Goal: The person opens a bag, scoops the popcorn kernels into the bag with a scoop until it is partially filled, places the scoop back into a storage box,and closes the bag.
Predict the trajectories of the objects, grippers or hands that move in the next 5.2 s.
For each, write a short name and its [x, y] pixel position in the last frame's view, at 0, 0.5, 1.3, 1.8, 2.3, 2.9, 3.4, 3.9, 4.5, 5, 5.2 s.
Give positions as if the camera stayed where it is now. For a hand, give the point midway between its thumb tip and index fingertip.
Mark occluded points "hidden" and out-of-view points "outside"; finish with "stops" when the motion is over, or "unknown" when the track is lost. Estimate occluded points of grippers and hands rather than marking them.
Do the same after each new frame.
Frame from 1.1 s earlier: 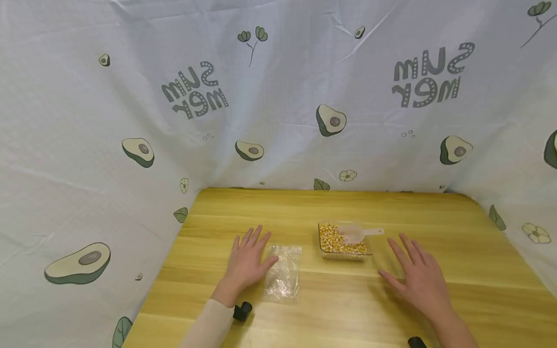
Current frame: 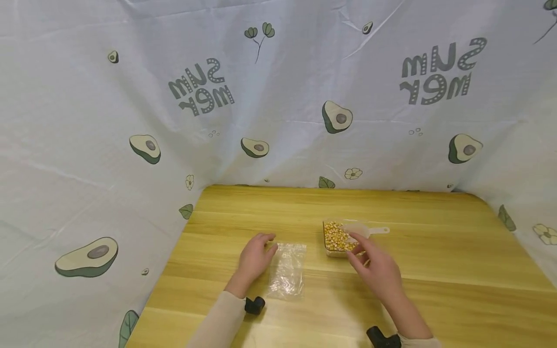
small clear zip bag: [288, 270] [288, 270] [288, 270] [287, 269] [288, 272] [286, 273] [287, 268] [295, 271] [312, 253] stops
left hand: [287, 242] [285, 244] [284, 245] [285, 248] [286, 252] [287, 250] [292, 239] [308, 243] [322, 246] stops
right hand: [359, 246] [327, 251] [312, 248] [312, 250] [314, 253] [311, 251] [315, 249] [319, 257] [326, 246] stops

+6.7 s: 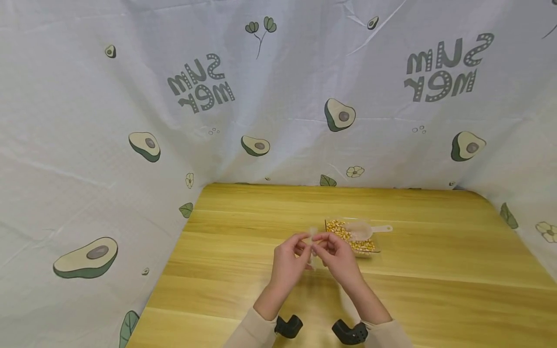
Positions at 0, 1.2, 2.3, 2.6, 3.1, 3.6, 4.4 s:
left hand: [323, 244] [308, 242] [321, 246] [320, 243] [313, 236] [316, 240] [327, 239]
right hand: [322, 245] [335, 244] [327, 246] [328, 245] [317, 254] [326, 249] [333, 249]

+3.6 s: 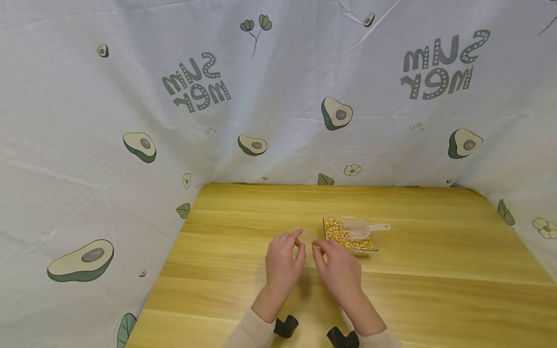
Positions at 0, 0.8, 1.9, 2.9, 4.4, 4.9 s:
right hand: [324, 248] [331, 248] [332, 238] [328, 241] [327, 241] [344, 241]

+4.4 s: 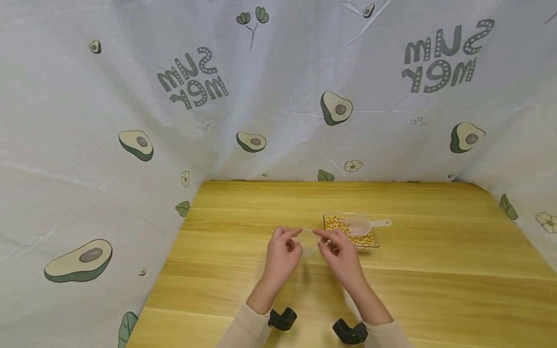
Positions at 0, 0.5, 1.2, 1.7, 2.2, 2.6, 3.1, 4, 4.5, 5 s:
translucent plastic scoop: [362, 224] [362, 224] [362, 224] [362, 224] [362, 224] [365, 233] [368, 245] [368, 247] stops
clear storage box of popcorn kernels: [351, 232] [351, 232] [351, 232] [351, 232] [351, 234] [353, 241] [354, 253] stops
right hand: [327, 239] [345, 238] [399, 237] [388, 233] [388, 234] [391, 242] [393, 255] [404, 243] [398, 250] [396, 255]

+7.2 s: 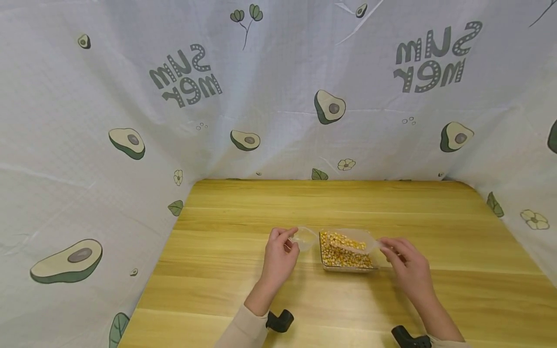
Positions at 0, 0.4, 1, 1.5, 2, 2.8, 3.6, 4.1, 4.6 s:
translucent plastic scoop: [356, 242] [347, 239] [332, 236] [326, 235] [323, 236] [333, 232] [361, 239] [361, 243] [366, 245]
right hand: [392, 247] [385, 243] [371, 240] [360, 238] [355, 237] [368, 235] [396, 245] [396, 250] [402, 251]

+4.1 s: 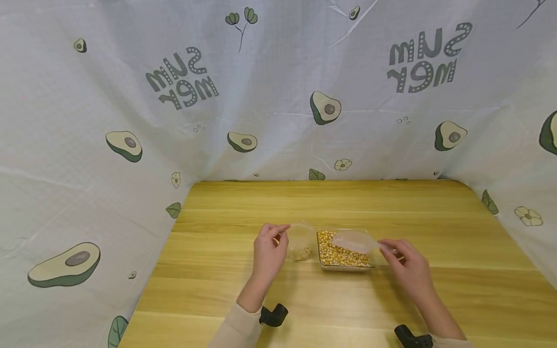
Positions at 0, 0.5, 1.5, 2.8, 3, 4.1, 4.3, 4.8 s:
translucent plastic scoop: [358, 242] [363, 244] [365, 253] [357, 253] [357, 253] [357, 249] [357, 247] [355, 237]

